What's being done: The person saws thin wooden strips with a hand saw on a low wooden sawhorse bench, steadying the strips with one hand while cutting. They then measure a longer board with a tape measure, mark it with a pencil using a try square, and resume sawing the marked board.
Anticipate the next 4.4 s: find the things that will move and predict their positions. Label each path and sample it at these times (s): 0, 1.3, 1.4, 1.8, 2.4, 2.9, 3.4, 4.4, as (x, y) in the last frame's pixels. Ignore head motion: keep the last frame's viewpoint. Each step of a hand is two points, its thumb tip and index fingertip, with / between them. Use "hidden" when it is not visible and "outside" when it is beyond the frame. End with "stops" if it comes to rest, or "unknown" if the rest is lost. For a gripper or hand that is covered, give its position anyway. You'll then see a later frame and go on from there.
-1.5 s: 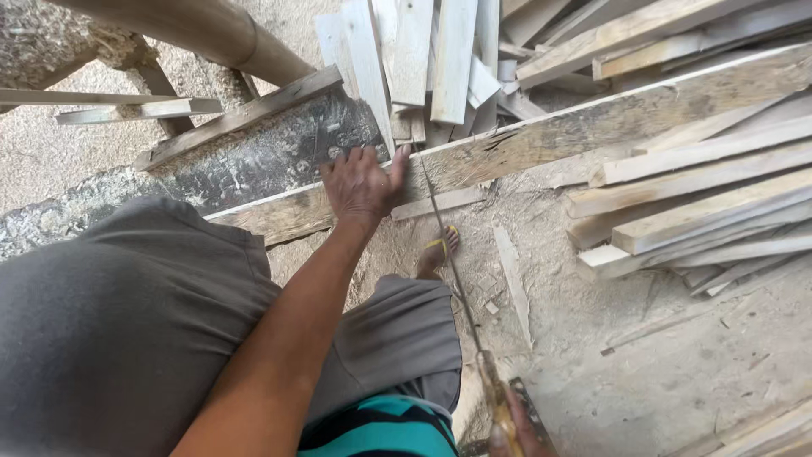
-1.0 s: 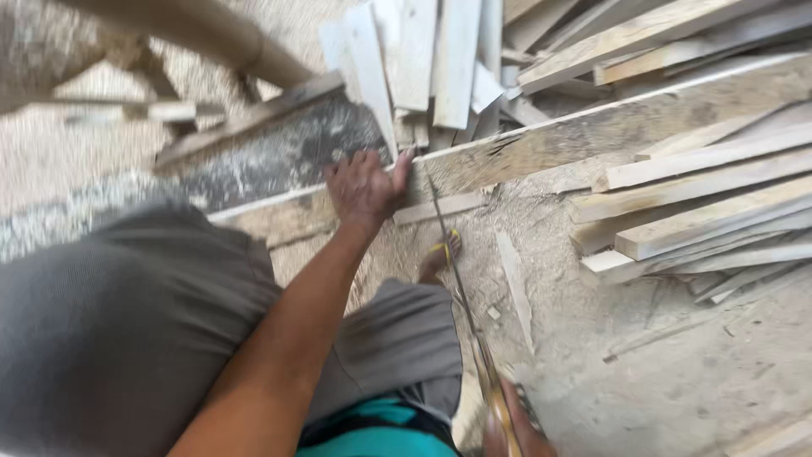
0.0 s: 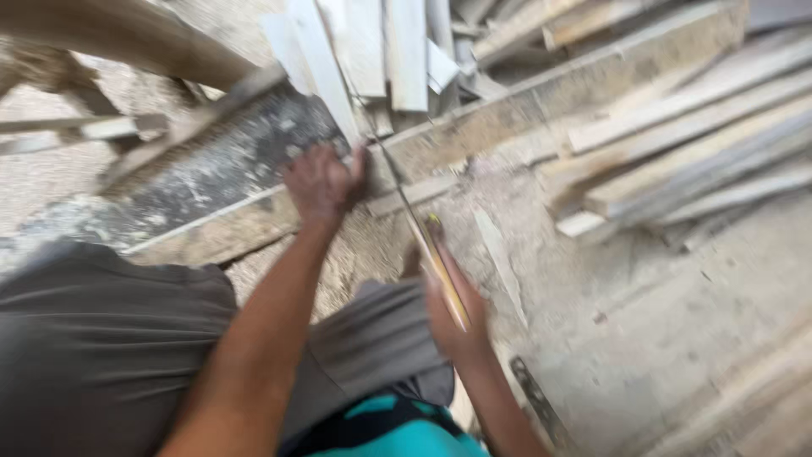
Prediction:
hand saw with wooden handle: (405, 203) (428, 259) (375, 142) (443, 292) (437, 277) (445, 304) (425, 249) (405, 206)
long weathered wooden board: (216, 237) (224, 228) (215, 232) (206, 237) (204, 234) (198, 239) (184, 247) (184, 247)
left hand: (364, 145)/(337, 166) (362, 145)/(339, 163) (362, 147)/(340, 166) (360, 145)/(339, 167) (365, 142)/(341, 160) (365, 146)/(339, 170) (500, 151)/(461, 71) (480, 165)/(472, 153)
right hand: (429, 277)/(431, 269) (452, 325)/(450, 302) (409, 224)/(407, 210) (470, 373)/(477, 336) (457, 330)/(454, 309) (457, 341)/(462, 307) (442, 326)/(454, 283) (399, 224)/(402, 198)

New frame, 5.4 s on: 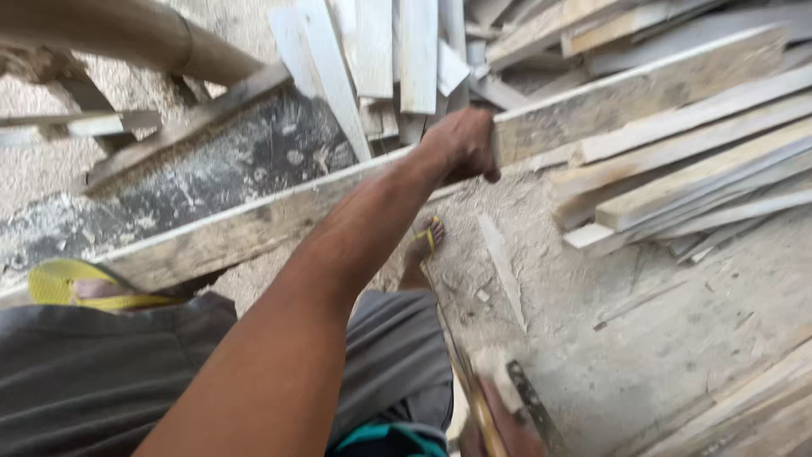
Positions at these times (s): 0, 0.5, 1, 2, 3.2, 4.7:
hand saw with wooden handle: (444, 317) (432, 307) (413, 238) (408, 225) (564, 204) (108, 320)
shorter weathered wooden board piece: (596, 109) (578, 119) (579, 120) (557, 126) (598, 75) hidden
left hand: (489, 179)/(481, 155) (477, 173)/(470, 163) (484, 176)/(473, 149) (474, 177)/(465, 158) (559, 52)/(549, 83) (176, 326)/(211, 316)
right hand: (460, 386)/(471, 346) (458, 394)/(468, 351) (422, 307)/(435, 264) (413, 265)/(415, 232) (535, 272)/(552, 249) outside

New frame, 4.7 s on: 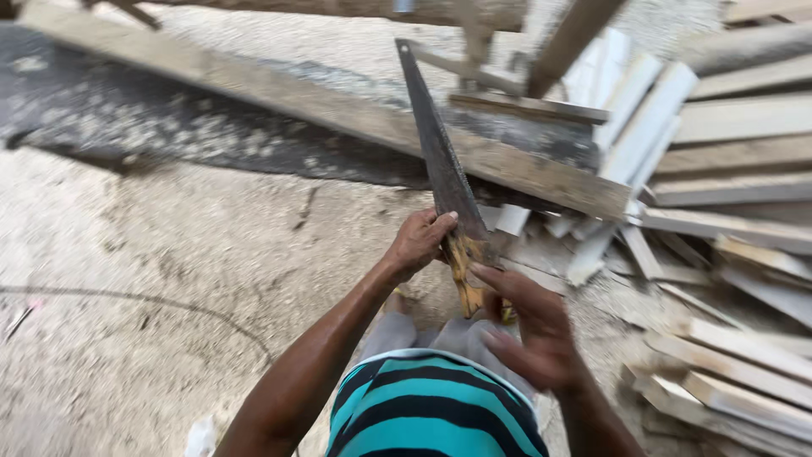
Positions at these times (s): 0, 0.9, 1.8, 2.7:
hand saw with wooden handle: (445, 178) (370, 67) (365, 57) (376, 34)
long weathered wooden board: (324, 108) (324, 108) (300, 146) (185, 128)
left hand: (454, 213)/(464, 226) (380, 96)/(388, 117) (381, 90)/(374, 102) (281, 159)/(287, 138)
right hand: (494, 350)/(489, 271) (389, 177)/(402, 52) (449, 206)/(444, 185) (354, 182)/(354, 163)

